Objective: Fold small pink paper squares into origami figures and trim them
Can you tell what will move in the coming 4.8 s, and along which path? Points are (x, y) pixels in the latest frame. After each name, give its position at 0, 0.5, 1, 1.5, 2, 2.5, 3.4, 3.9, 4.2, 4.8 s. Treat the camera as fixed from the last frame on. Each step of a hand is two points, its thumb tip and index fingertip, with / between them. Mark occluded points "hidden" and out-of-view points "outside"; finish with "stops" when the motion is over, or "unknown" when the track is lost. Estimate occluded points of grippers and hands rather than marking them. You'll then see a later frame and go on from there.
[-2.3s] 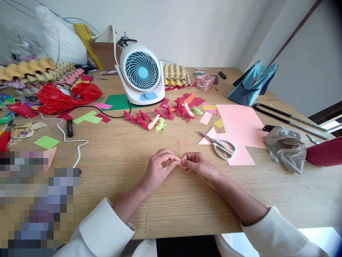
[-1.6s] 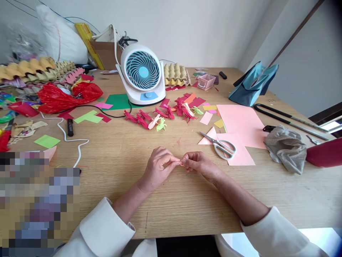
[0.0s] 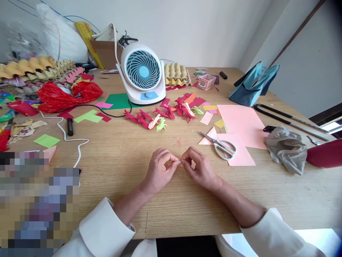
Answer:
small pink origami figure: (180, 163) (182, 162) (182, 159) (178, 152) (178, 149) (177, 149) (174, 139) (174, 139) (174, 139) (176, 135)
left hand: (178, 160)/(176, 166) (179, 161)/(181, 163) (175, 157)/(180, 154) (170, 156)/(174, 155) (172, 154)/(171, 154) (161, 149)/(162, 150) (162, 150)/(168, 146) (165, 154)/(173, 145) (164, 154)/(173, 145) (159, 150)/(166, 142)
right hand: (183, 160)/(185, 165) (183, 151)/(181, 157) (183, 156)/(183, 155) (192, 149)/(188, 149) (183, 159)/(182, 163) (172, 177)/(172, 181) (178, 143)/(176, 141) (178, 144)/(173, 142) (178, 144)/(174, 142) (179, 153)/(174, 152)

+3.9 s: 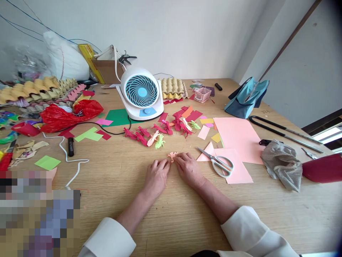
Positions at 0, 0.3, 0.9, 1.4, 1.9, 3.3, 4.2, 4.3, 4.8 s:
pink paper triangle: (207, 153) (207, 153) (207, 153) (207, 153) (207, 153) (209, 152) (208, 161) (207, 164) (199, 167)
white-handled scissors: (216, 161) (216, 161) (216, 161) (216, 161) (216, 161) (217, 156) (228, 159) stops
left hand: (164, 172)/(172, 162) (164, 173)/(172, 162) (158, 168)/(165, 160) (159, 168)/(165, 160) (162, 167)/(166, 160) (205, 159)/(200, 156) (202, 169)/(201, 168) (201, 173)/(200, 173) (198, 176)/(194, 177)
right hand: (177, 162)/(172, 160) (177, 162)/(172, 160) (178, 172)/(173, 171) (171, 171)/(163, 165) (172, 169)/(168, 169) (221, 159)/(222, 159) (231, 163)/(235, 162) (231, 162)/(235, 162) (228, 160)/(225, 157)

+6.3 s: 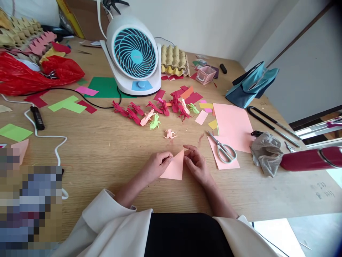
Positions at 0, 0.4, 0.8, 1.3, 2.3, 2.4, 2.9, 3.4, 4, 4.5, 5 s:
pink paper triangle: (175, 167) (174, 169) (171, 166) (170, 167) (170, 169) (170, 169) (171, 169) (168, 164) (168, 166) stops
left hand: (172, 158)/(170, 165) (170, 162)/(171, 167) (167, 157)/(168, 161) (166, 157)/(170, 160) (175, 179)/(170, 165) (174, 177)/(170, 165) (172, 173)/(173, 167) (171, 174)/(175, 168) (166, 174)/(170, 172) (165, 170)/(165, 173) (164, 165)/(164, 168)
right hand: (185, 158)/(184, 147) (185, 158)/(183, 157) (184, 162)/(182, 154) (181, 166)/(178, 163) (179, 166)/(179, 167) (179, 166)/(179, 167) (178, 170)/(174, 168) (178, 170)/(174, 171) (181, 170)/(180, 173) (182, 168)/(182, 171) (180, 167)/(183, 171)

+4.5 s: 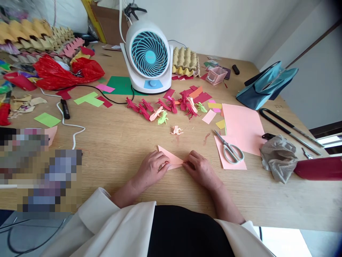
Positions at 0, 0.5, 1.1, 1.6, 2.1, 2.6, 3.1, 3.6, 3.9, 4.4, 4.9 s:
pink paper triangle: (172, 160) (172, 161) (172, 160) (172, 162) (172, 166) (171, 169) (171, 163) (172, 166) stops
left hand: (169, 163)/(169, 166) (168, 157)/(168, 160) (169, 152)/(168, 154) (172, 155)/(169, 153) (173, 163)/(168, 159) (173, 163)/(170, 161) (170, 160)/(168, 160) (172, 161)/(170, 162) (177, 160)/(174, 162) (177, 160)/(169, 161) (177, 159)/(169, 161)
right hand: (186, 163)/(186, 166) (184, 161)/(186, 165) (183, 159)/(186, 164) (183, 159)/(186, 163) (184, 160)/(186, 163) (183, 159)/(185, 162) (178, 156)/(180, 156) (177, 157)/(180, 157) (177, 160)/(178, 160) (178, 161)/(183, 161) (181, 158)/(184, 159)

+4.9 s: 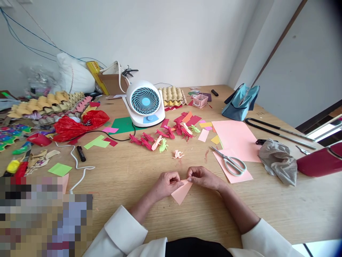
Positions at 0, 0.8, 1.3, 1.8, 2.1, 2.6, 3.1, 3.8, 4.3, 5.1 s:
pink paper triangle: (181, 191) (181, 190) (181, 189) (180, 189) (180, 189) (180, 188) (180, 182) (182, 180) (181, 179) (183, 177)
left hand: (184, 182)/(177, 186) (183, 181)/(176, 185) (182, 180)/(176, 183) (181, 179)/(176, 183) (181, 180)/(176, 184) (180, 179)/(176, 183) (178, 175)/(175, 179) (180, 178)/(178, 179) stops
right hand: (187, 180)/(190, 181) (190, 178)/(192, 178) (190, 178)/(193, 177) (190, 179)/(192, 178) (191, 180)/(193, 178) (189, 180)/(191, 178) (188, 176)/(189, 173) (187, 172)/(188, 172) (189, 171)/(188, 171) (194, 178)/(193, 182)

